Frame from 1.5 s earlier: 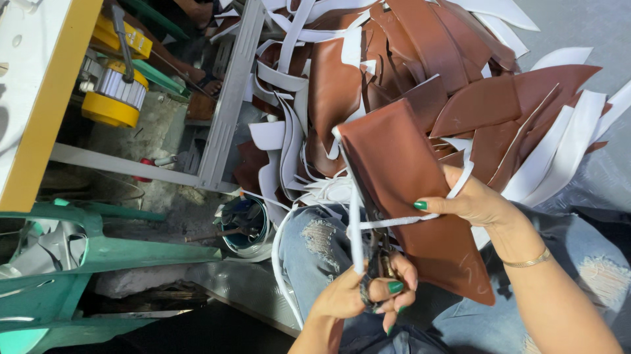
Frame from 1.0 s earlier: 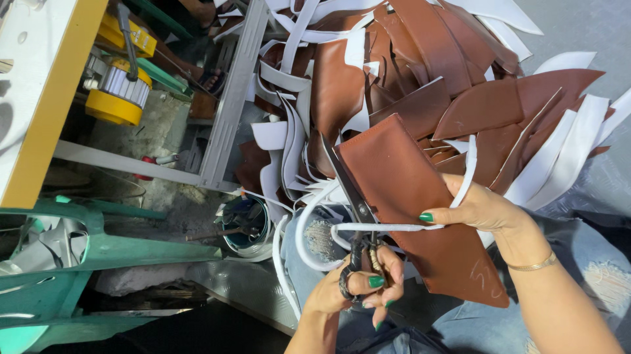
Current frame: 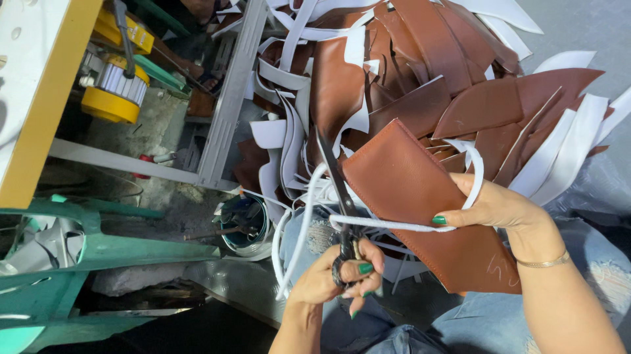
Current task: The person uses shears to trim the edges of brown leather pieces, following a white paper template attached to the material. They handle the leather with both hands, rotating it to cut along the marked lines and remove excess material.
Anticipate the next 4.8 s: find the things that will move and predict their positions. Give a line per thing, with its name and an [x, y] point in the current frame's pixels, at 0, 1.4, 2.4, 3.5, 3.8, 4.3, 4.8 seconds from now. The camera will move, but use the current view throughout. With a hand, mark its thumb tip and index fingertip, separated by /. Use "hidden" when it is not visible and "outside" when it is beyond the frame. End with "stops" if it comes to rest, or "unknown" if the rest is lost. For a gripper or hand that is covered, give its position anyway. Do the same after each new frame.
metal shears with black handles: [347, 208] [294, 142] [323, 147] [423, 211] [426, 211] [402, 196] [404, 201]
narrow brown leather piece: [426, 206] [498, 120] [498, 120] [498, 120] [498, 120] hidden hidden
wide brown leather piece with white backing: [338, 85] [338, 85] [433, 47] [414, 117] [422, 117] [480, 116] [459, 119]
left hand: [361, 265]/[376, 266] [315, 139]/[325, 140] [346, 151]/[358, 151] [435, 285]/[453, 276] [436, 283]/[450, 284] [412, 261]/[435, 255] [415, 266]/[426, 250]
right hand: [441, 222]/[419, 193] [374, 94]/[389, 91] [481, 100]/[476, 74] [444, 165]/[443, 156] [447, 163]/[451, 152] [424, 178]/[425, 167] [426, 177]/[429, 165]

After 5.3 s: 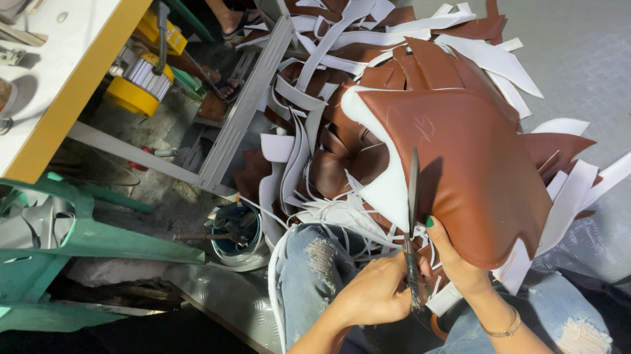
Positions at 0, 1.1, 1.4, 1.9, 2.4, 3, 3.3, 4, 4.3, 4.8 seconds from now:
metal shears with black handles: [411, 236] [407, 224] [397, 222] [387, 216] [367, 205] [345, 197] [332, 195] [334, 202] [409, 238] [402, 265]
wide brown leather piece with white backing: [458, 172] [452, 174] [450, 177] [446, 177] [432, 179] [419, 184] [415, 182] [427, 177] [453, 173] [433, 181]
left hand: [420, 286]/[420, 270] [424, 278]/[426, 271] [419, 276]/[418, 272] [412, 268]/[417, 264] [401, 257]/[414, 250] [381, 243]/[394, 238] [367, 235]/[381, 234] [366, 236]/[377, 234] [442, 278]/[452, 276] [429, 304]/[436, 311]
right hand: [432, 221]/[440, 211] [426, 227]/[419, 228] [442, 238]/[425, 225] [415, 239]/[407, 229] [414, 241]/[410, 230] [407, 233]/[403, 218] [416, 228]/[412, 215] [446, 219]/[445, 197] [472, 176]/[424, 187] [422, 201]/[420, 189]

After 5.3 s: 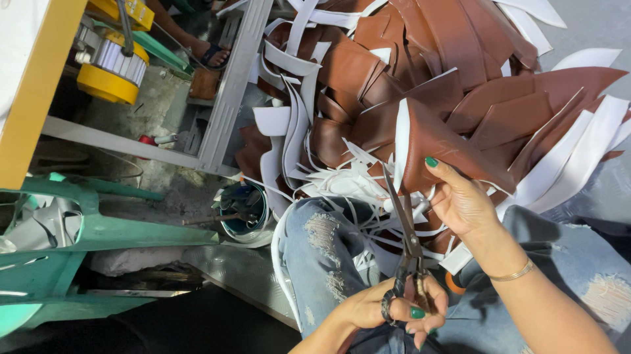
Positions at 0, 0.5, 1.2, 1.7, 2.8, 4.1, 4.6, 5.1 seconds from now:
metal shears with black handles: [411, 248] [408, 246] [408, 255] [408, 258] [405, 247] [382, 227] [375, 236] [367, 226]
wide brown leather piece with white backing: [444, 148] [441, 158] [446, 153] [444, 159] [443, 155] [430, 165] [439, 162] [543, 122]
left hand: [409, 318]/[436, 313] [413, 310]/[433, 304] [404, 321]/[426, 319] [401, 326]/[419, 324] [407, 318]/[427, 315] [393, 290]/[409, 293] [377, 306]/[396, 303] [382, 264]/[391, 266]
right hand: [434, 165]/[436, 148] [431, 168]/[433, 151] [433, 175]/[431, 156] [433, 179]/[428, 163] [424, 189]/[422, 162] [419, 211]/[412, 186] [456, 181]/[432, 161] [467, 124]/[464, 123]

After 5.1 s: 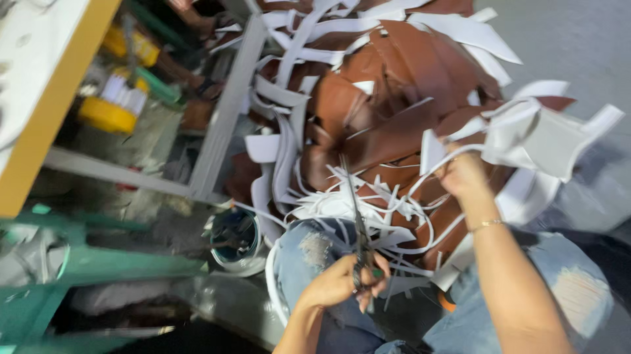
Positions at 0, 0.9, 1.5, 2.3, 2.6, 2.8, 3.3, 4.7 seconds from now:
metal shears with black handles: [361, 239] [345, 215] [398, 277] [404, 289] [406, 295] [410, 286] [404, 266] [401, 288]
wide brown leather piece with white backing: [513, 138] [436, 190] [460, 126] [522, 127] [526, 124] [506, 133] [474, 150] [473, 160]
left hand: [377, 275]/[385, 277] [362, 225]/[368, 229] [393, 341]/[405, 335] [390, 352]/[408, 336] outside/[406, 344] [391, 351]/[411, 338] [394, 341]/[411, 337] outside
right hand: [446, 141]/[444, 141] [451, 189]/[477, 207] [493, 135]/[494, 100] [577, 141]/[596, 94] [581, 125]/[593, 86] [547, 138]/[565, 90] [512, 146]/[518, 102] [506, 159]/[507, 114]

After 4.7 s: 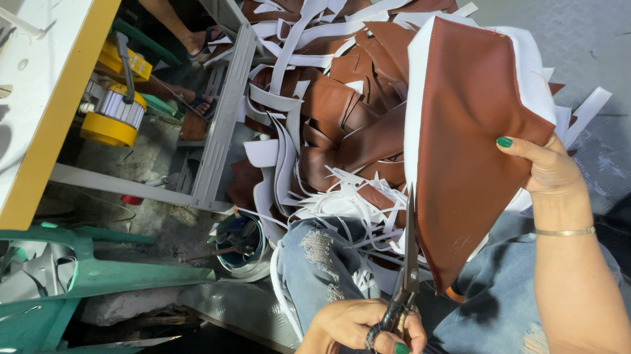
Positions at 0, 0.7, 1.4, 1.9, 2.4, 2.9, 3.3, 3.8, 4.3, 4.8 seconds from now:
metal shears with black handles: [409, 275] [404, 271] [403, 263] [394, 252] [387, 249] [381, 242] [372, 239] [360, 235] stops
wide brown leather piece with white backing: [471, 148] [461, 154] [452, 167] [437, 181] [434, 182] [429, 191] [425, 197] [423, 208] [426, 217] [427, 217]
left hand: [397, 350]/[409, 349] [393, 343]/[407, 343] [398, 338]/[408, 341] [386, 329]/[408, 328] [392, 318]/[407, 319] [391, 308]/[403, 308] [380, 303]/[397, 300] [374, 291]/[386, 290] [358, 299]/[381, 284] [373, 299]/[388, 290]
right hand: [503, 144]/[501, 102] [497, 156]/[491, 113] [483, 167]/[473, 132] [470, 176]/[456, 146] [470, 176]/[455, 147] [466, 188]/[449, 157] [460, 197]/[442, 158] [457, 204]/[439, 169] [456, 208]/[434, 172] [457, 210]/[436, 182]

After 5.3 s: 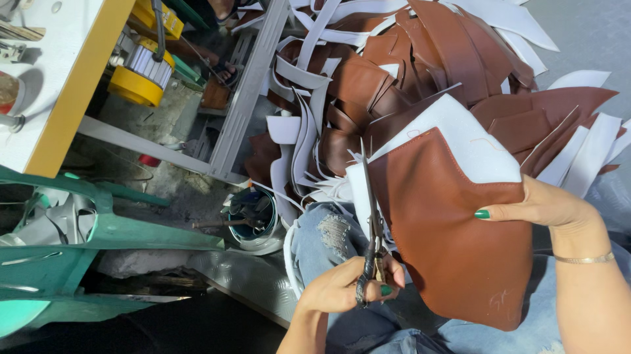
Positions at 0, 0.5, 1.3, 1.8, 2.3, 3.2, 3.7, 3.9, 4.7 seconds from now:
metal shears with black handles: [375, 228] [350, 210] [345, 163] [386, 180] [425, 253] [427, 246] [416, 235] [415, 235] [403, 224]
wide brown leather piece with white backing: [452, 218] [460, 209] [391, 158] [427, 139] [515, 104] [502, 111] [495, 117] [494, 117] [485, 125]
left hand: [378, 297]/[397, 285] [377, 259]/[384, 250] [382, 169]/[389, 183] [437, 196]/[440, 212] [431, 329]/[448, 311] [437, 326]/[453, 319] [435, 301]/[448, 296] [436, 303]/[450, 296] [430, 284]/[438, 288]
right hand: [486, 215]/[467, 174] [501, 206]/[485, 166] [461, 165]/[468, 156] [471, 156]/[453, 148] [533, 141]/[527, 118] [524, 145]/[519, 120] [512, 152]/[511, 123] [512, 151]/[511, 123] [501, 160]/[505, 127]

